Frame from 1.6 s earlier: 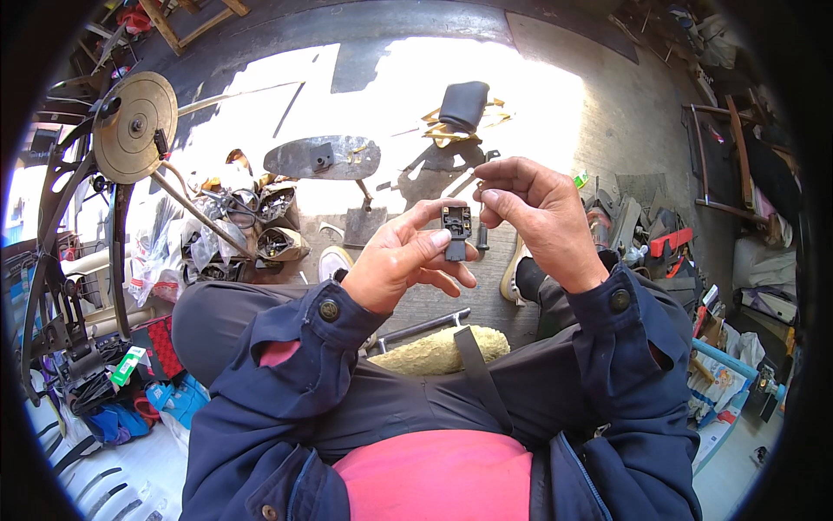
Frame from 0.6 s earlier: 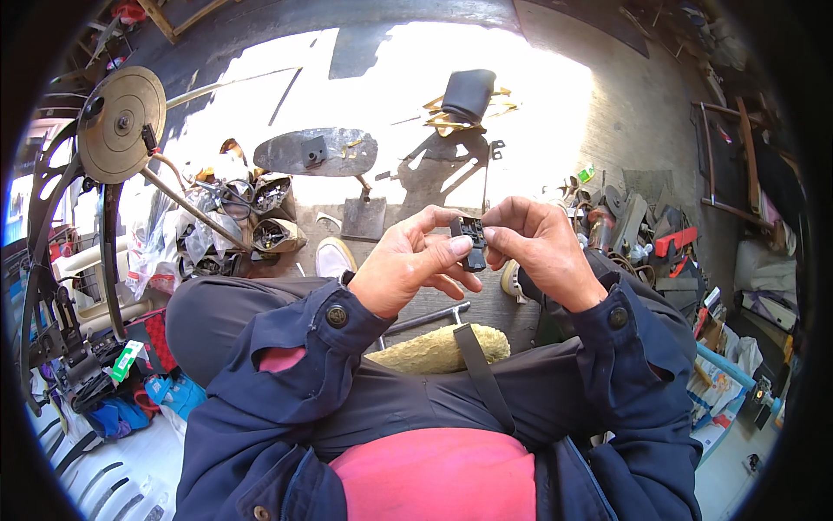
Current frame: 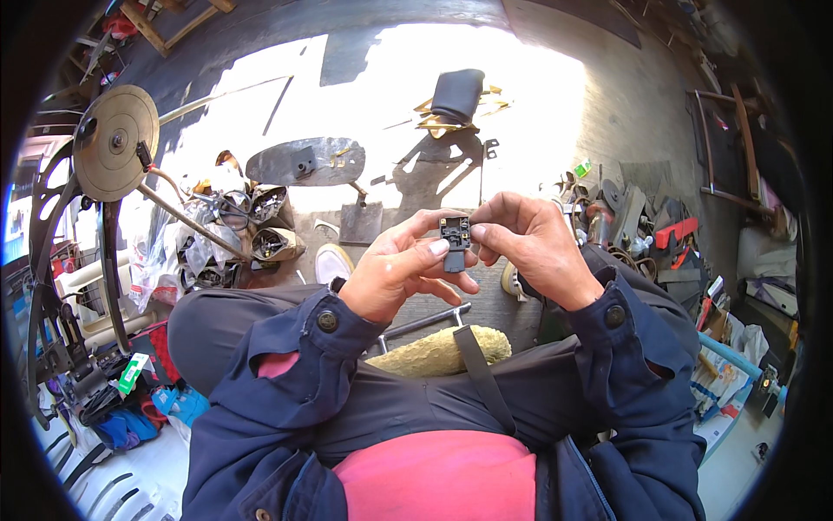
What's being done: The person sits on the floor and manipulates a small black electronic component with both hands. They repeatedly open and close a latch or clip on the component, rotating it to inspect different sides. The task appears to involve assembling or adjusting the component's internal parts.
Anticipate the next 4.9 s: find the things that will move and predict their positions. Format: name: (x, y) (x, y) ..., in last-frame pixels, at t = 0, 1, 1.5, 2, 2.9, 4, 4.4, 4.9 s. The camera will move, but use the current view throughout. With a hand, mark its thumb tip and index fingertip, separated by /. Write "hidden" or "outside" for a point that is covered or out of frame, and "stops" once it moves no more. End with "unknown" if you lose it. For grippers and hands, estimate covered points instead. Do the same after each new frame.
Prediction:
small black electronic switch component: (456, 241) (459, 244) (451, 248) (441, 249) (444, 246) stops

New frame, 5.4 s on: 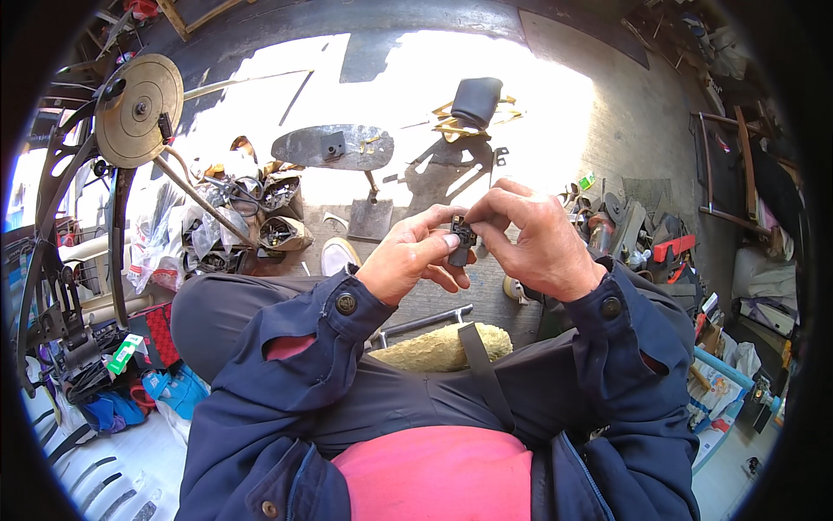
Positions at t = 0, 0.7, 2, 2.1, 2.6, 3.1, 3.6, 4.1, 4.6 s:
right hand: (482, 224)/(479, 217) (480, 222)/(478, 214) (485, 212)/(485, 211) (483, 216)/(484, 214) (482, 215)/(487, 211) (487, 204)/(492, 210) (489, 211)/(493, 213) (489, 209)/(487, 203) (490, 212)/(487, 208)

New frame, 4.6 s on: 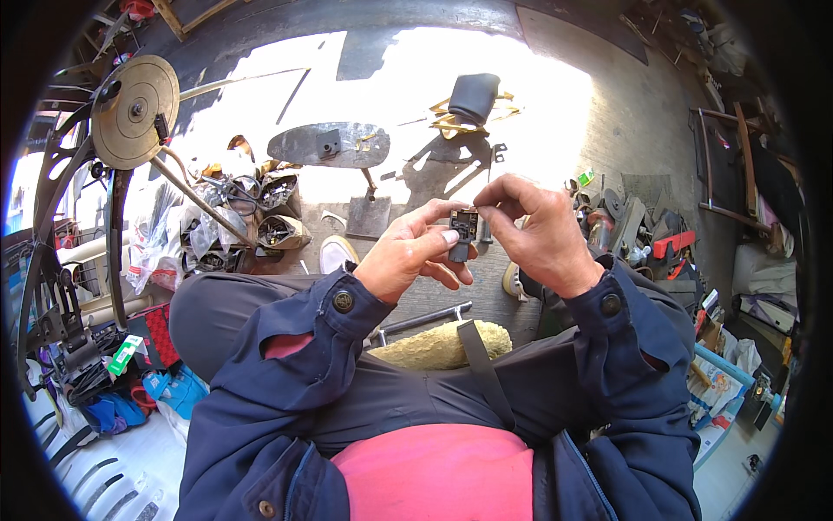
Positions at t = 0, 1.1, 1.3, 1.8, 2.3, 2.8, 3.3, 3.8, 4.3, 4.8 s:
left hand: (455, 235)/(467, 208) (460, 234)/(470, 210) (462, 232)/(472, 211) (461, 230)/(472, 213) (460, 233)/(471, 211) (452, 236)/(464, 219) (448, 234)/(462, 215) (442, 210)/(465, 213) (445, 217)/(466, 218) (448, 232)/(467, 216)
right hand: (488, 209)/(484, 204) (482, 210)/(479, 204) (483, 210)/(479, 207) (485, 209)/(479, 206) (480, 218)/(477, 214) (482, 225)/(480, 220) (485, 222)/(480, 218) (479, 225)/(478, 220) stops

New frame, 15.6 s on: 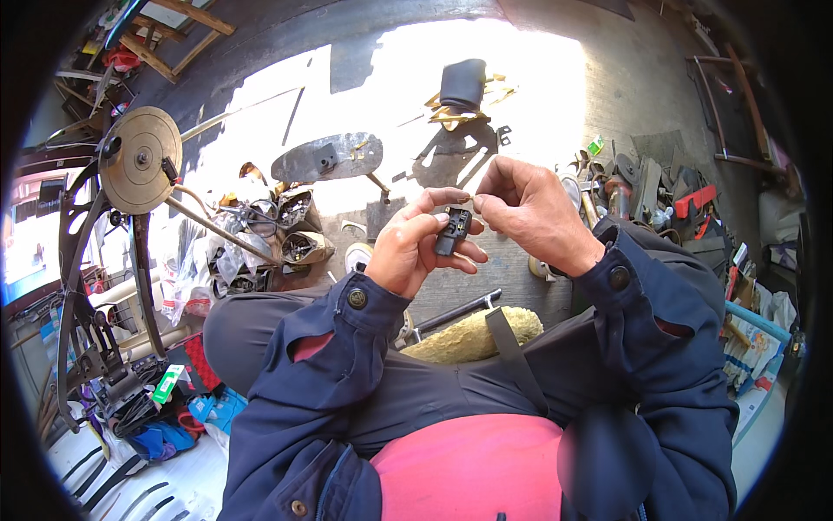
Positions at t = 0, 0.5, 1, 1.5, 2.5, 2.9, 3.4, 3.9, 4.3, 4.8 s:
right hand: (483, 199)/(484, 202) (477, 203)/(482, 206) (473, 209)/(465, 202) (475, 201)/(472, 201) (475, 199)/(478, 199) (475, 204)/(478, 203) (474, 210)/(478, 207) (476, 212)/(481, 207) (474, 214)/(480, 210) (475, 207)/(478, 204)

